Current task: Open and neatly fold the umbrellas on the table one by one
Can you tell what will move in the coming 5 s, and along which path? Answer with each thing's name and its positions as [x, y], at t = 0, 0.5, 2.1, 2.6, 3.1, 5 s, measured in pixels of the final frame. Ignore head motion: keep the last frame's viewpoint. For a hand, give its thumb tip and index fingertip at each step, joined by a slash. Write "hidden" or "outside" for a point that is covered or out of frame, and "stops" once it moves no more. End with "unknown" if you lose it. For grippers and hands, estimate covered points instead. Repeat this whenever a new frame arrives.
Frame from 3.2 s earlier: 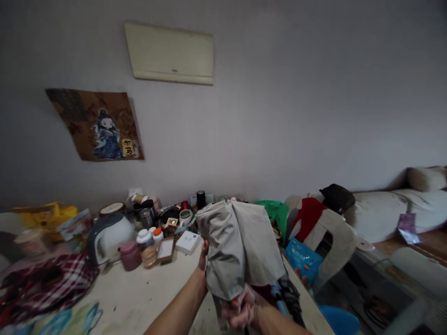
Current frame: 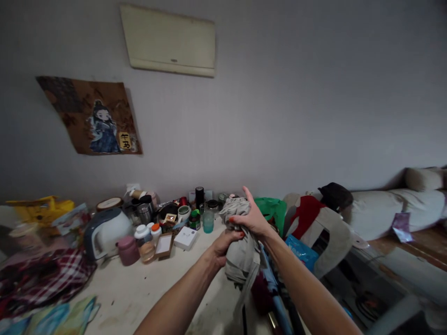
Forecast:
light gray folding umbrella: [240, 245] [240, 255] [215, 245] [231, 242] [233, 261] [244, 261]
left hand: [244, 235]/[247, 229] [244, 263]/[253, 263] [216, 247]/[216, 248] unknown
right hand: [232, 218]/[241, 189] [233, 219]/[236, 205] [245, 253]/[249, 262] [218, 276]/[214, 282] [235, 255]/[226, 241] [243, 227]/[254, 211]

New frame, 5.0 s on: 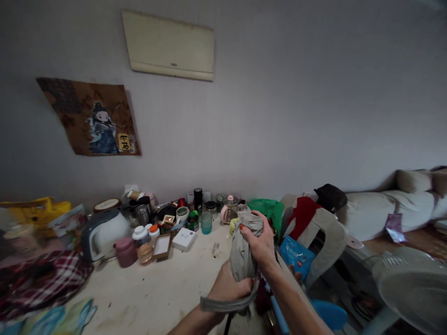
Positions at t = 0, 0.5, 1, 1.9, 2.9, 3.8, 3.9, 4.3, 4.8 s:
light gray folding umbrella: [242, 259] [242, 259] [239, 253] [244, 257] [246, 253] [240, 264] [244, 264] [241, 260] [236, 252]
right hand: [241, 226]/[252, 211] [241, 227]/[258, 204] [244, 229]/[259, 214] [247, 227]/[263, 212] [252, 223]/[255, 220] [247, 227]/[246, 224] [252, 228]/[253, 223] [243, 230]/[249, 224] [247, 236]/[240, 229]

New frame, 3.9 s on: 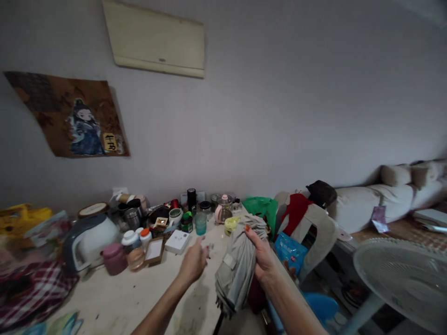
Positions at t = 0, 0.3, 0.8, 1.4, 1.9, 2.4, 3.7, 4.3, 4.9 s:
light gray folding umbrella: [238, 266] [235, 263] [230, 254] [211, 246] [222, 237] [229, 255] [231, 262] [214, 249] [216, 252]
left hand: [208, 245]/[210, 245] [246, 306]/[238, 256] [234, 283]/[239, 259] [212, 265]/[214, 263] [225, 261]/[213, 237] [227, 280]/[230, 253] [239, 281]/[239, 267] [222, 266]/[219, 259] [227, 265]/[223, 259]
right hand: [246, 228]/[247, 224] [237, 231]/[243, 224] [241, 238]/[234, 230] [237, 256]/[230, 246] [229, 252]/[234, 269] [234, 256]/[242, 274] unknown

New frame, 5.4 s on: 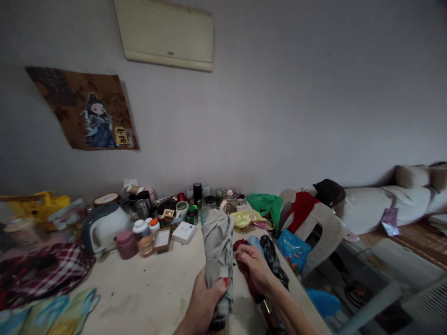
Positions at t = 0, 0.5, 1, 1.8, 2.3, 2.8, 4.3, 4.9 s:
light gray folding umbrella: [219, 263] [220, 258] [223, 255] [230, 269] [229, 282] [233, 276] [221, 257] [238, 271]
left hand: [230, 281]/[226, 271] [229, 259]/[226, 258] [234, 263]/[232, 254] [236, 283]/[232, 269] [224, 287]/[220, 278] [233, 296]/[240, 301] [227, 272]/[219, 253] [233, 308]/[227, 271]
right hand: [237, 255]/[244, 261] [233, 261]/[241, 271] [231, 257]/[237, 268] [236, 245]/[241, 256] [226, 250]/[230, 245] [240, 243]/[229, 241] [231, 260]/[228, 259] [240, 242]/[243, 233]

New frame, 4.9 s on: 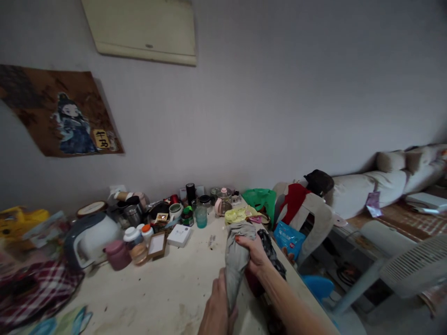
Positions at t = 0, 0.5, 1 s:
light gray folding umbrella: [235, 270] [240, 277] [241, 284]
left hand: [232, 307]/[224, 270] [237, 304]/[248, 284] [238, 331]/[246, 305]
right hand: [235, 240]/[237, 232] [244, 238]/[244, 217] [238, 240]/[244, 226]

